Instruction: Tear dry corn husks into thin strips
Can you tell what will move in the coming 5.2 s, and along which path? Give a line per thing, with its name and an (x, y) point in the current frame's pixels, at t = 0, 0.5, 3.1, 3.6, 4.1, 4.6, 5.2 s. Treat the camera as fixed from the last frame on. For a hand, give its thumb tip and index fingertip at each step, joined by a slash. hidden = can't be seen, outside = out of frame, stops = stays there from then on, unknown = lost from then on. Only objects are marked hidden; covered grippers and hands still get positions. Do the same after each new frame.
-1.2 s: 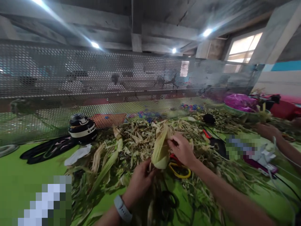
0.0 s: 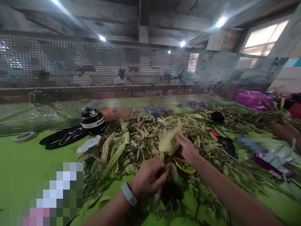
pale green corn husk: (169, 141) (168, 147) (187, 159) (162, 176) (169, 185) (164, 164) (164, 167)
dry tan husk clump: (157, 191) (155, 188) hidden (145, 123) stops
left hand: (166, 172)/(167, 173) (164, 166)/(167, 150) unknown
right hand: (174, 136)/(169, 137) (174, 140)/(168, 140) (190, 153)/(180, 150) (159, 174)/(160, 172) (164, 180)/(161, 176) (168, 162)/(165, 156) (170, 156)/(175, 159)

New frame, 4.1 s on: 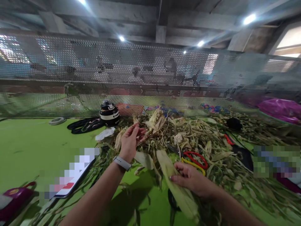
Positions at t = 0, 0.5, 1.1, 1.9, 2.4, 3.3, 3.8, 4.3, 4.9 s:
pale green corn husk: (176, 183) (172, 162) (172, 165) (173, 162) (173, 161) (173, 167) (175, 174) (160, 157) (168, 163)
torn green husk piece: hidden hidden hidden hidden hidden hidden hidden (207, 167) (181, 169)
left hand: (141, 126)/(140, 124) (173, 160)/(169, 159) (171, 162)/(168, 155) (173, 165)/(173, 164) (173, 168)/(173, 168) (171, 171)/(168, 174) (159, 159)/(158, 163) (166, 159)/(164, 160) (170, 165)/(169, 169)
right hand: (172, 177)/(168, 173) (176, 161)/(174, 155) (179, 156)/(184, 159) (175, 164)/(173, 160) (174, 164)/(171, 162) (174, 171)/(174, 173) (178, 183)/(178, 186) (196, 163)/(190, 159) (177, 161)/(178, 162)

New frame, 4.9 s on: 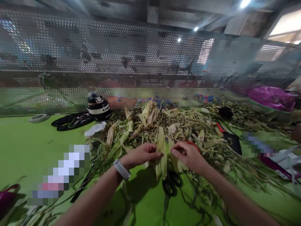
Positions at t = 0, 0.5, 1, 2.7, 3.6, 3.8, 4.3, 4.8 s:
pale green corn husk: (161, 154) (165, 158) (166, 159) (163, 155) (168, 155) stops
torn green husk piece: (174, 158) (175, 149) stops
left hand: (164, 156)/(163, 159) (167, 161)/(165, 165) (164, 163)/(162, 166) (167, 159)/(163, 158) (168, 155)/(165, 156) (169, 156)/(165, 156) (168, 159)/(164, 160) (169, 159)/(165, 163)
right hand: (171, 151)/(172, 152) (168, 161)/(174, 166) (168, 164)/(176, 169) unknown

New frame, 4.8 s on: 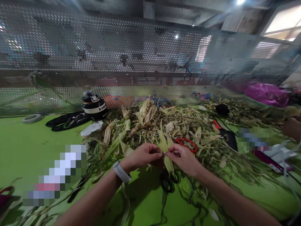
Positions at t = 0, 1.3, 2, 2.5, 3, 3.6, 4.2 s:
pale green corn husk: (166, 153) (186, 175) (167, 155) (158, 145) (161, 140) (155, 139) (163, 147)
left hand: (166, 156)/(163, 160) (152, 153)/(154, 158) (158, 143)/(157, 150) (160, 140)/(160, 143) (166, 143)/(168, 147) (160, 146)/(160, 148) (171, 153)/(169, 159)
right hand: (166, 154)/(168, 155) (194, 202)/(193, 200) (164, 157)/(165, 159) (162, 161)/(165, 162) (165, 154)/(165, 153) (175, 150)/(181, 152) (172, 147)/(177, 149)

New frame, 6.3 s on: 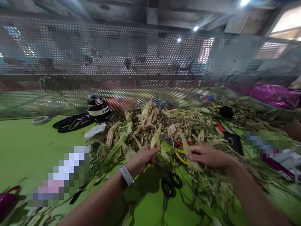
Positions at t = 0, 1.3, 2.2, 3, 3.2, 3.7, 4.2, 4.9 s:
pale green corn husk: (156, 141) (164, 143) (162, 143) (152, 140) (154, 140) (169, 149) (169, 151) (169, 152)
torn green husk piece: (190, 154) hidden hidden (174, 158) (173, 153) (176, 164) (176, 166) (177, 167)
left hand: (164, 148)/(153, 155) (168, 150)/(166, 153) (168, 150)/(167, 153) (158, 144)/(157, 149) (162, 146)/(161, 147) (174, 155)/(173, 160) (173, 159)/(171, 165) (174, 162)/(171, 167)
right hand: (188, 159)/(189, 160) (168, 156)/(171, 158) (166, 158)/(169, 161) (175, 157)/(182, 159) (175, 158)/(181, 162) (172, 157)/(175, 157) (173, 159)/(176, 161) (172, 161)/(173, 163)

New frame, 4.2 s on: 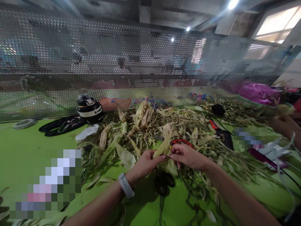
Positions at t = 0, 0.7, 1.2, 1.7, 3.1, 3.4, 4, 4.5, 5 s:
pale green corn husk: (164, 149) (164, 150) (166, 155) (149, 139) (159, 140) (155, 142) (153, 138) (177, 146) (172, 154)
torn green husk piece: (171, 163) (172, 164) (173, 174) (206, 128) hidden hidden hidden hidden hidden
left hand: (168, 157)/(166, 163) (169, 159)/(167, 165) (166, 161)/(162, 164) (157, 144)/(149, 150) (163, 149)/(165, 148) (160, 147)/(163, 144) (161, 149)/(162, 150) (173, 157)/(173, 165) (159, 152)/(158, 168)
right hand: (168, 157)/(171, 159) (167, 159)/(168, 161) (169, 166)/(171, 174) (218, 149)/(206, 150) (167, 158)/(165, 156) (161, 155)/(165, 152) (165, 151)/(168, 155) (174, 139)/(172, 148) (170, 146)/(169, 154)

